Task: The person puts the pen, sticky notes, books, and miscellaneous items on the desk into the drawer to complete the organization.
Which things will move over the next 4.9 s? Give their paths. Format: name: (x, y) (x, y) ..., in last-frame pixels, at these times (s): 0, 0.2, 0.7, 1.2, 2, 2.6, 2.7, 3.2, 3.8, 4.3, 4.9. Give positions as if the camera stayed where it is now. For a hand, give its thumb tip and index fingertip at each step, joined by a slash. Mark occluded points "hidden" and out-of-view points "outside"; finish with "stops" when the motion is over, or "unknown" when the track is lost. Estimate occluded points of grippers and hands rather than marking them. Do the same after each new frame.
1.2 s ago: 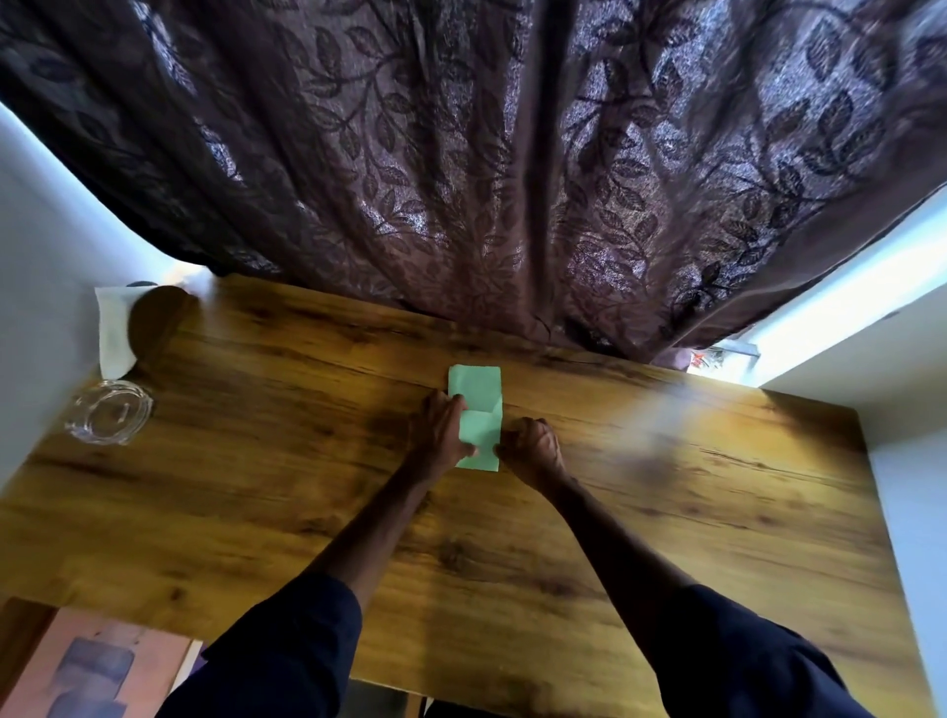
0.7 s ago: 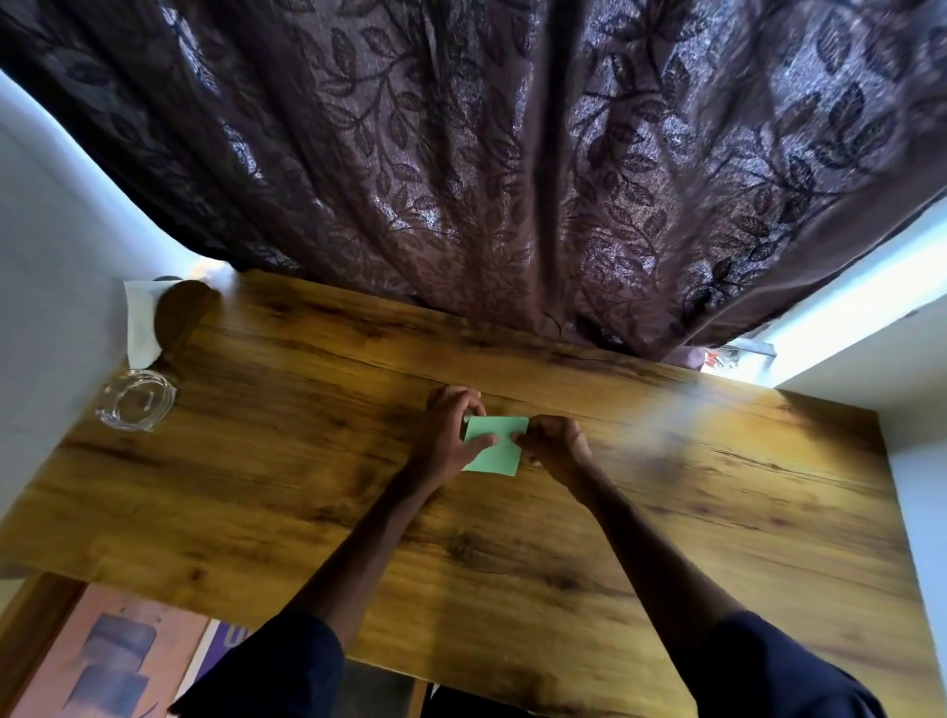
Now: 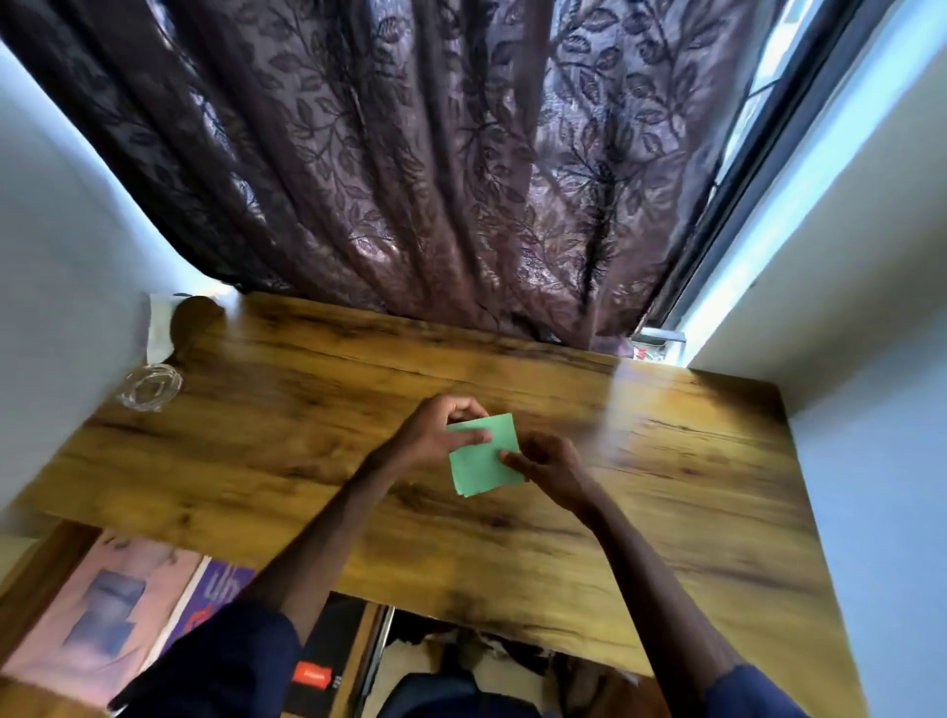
mint green sticky note stack: (485, 454) (526, 523) outside outside outside outside outside outside outside stops
wooden desk drawer: (170, 651) (170, 651) (170, 651) (170, 651) (170, 651) (170, 651) (170, 651) (170, 651) (241, 687) (254, 639) (274, 574)
left hand: (493, 437)/(487, 426) (522, 488)/(513, 467) (493, 658)/(491, 646) outside outside outside outside outside outside outside (49, 634)/(87, 648)
right hand: (500, 456)/(503, 453) (532, 504)/(527, 514) (532, 640)/(518, 640) outside outside outside outside outside outside outside (181, 657)/(181, 660)

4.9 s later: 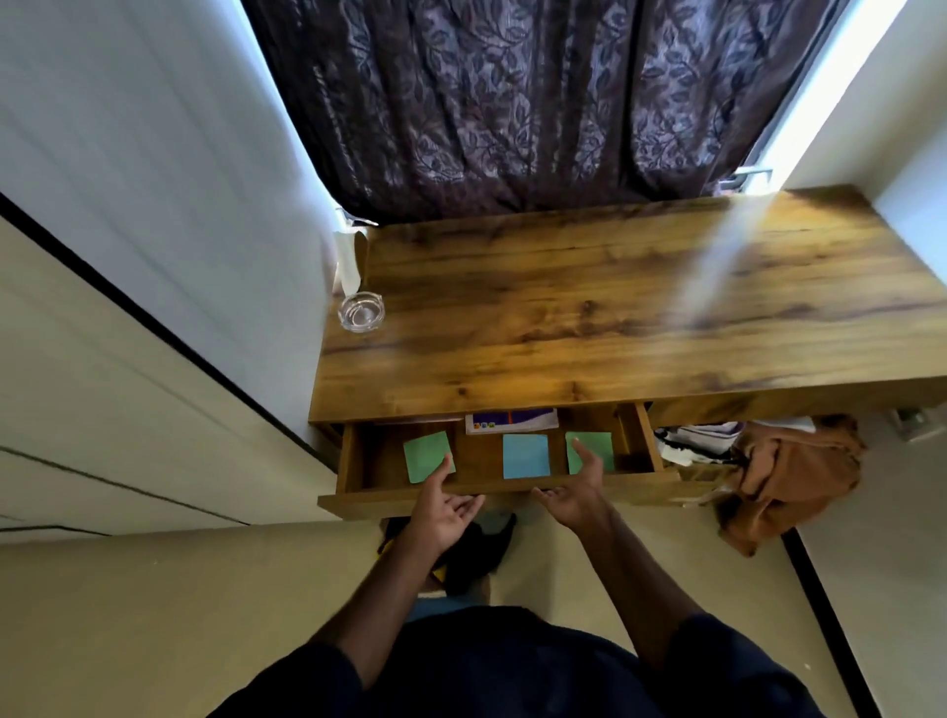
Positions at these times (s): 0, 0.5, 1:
wooden desk drawer: (491, 452) (483, 432) (485, 427)
left hand: (460, 453)/(461, 477) (450, 374)/(455, 413) (457, 372)/(463, 395)
right hand: (566, 438)/(543, 458) (564, 369)/(538, 402) (559, 355)/(533, 393)

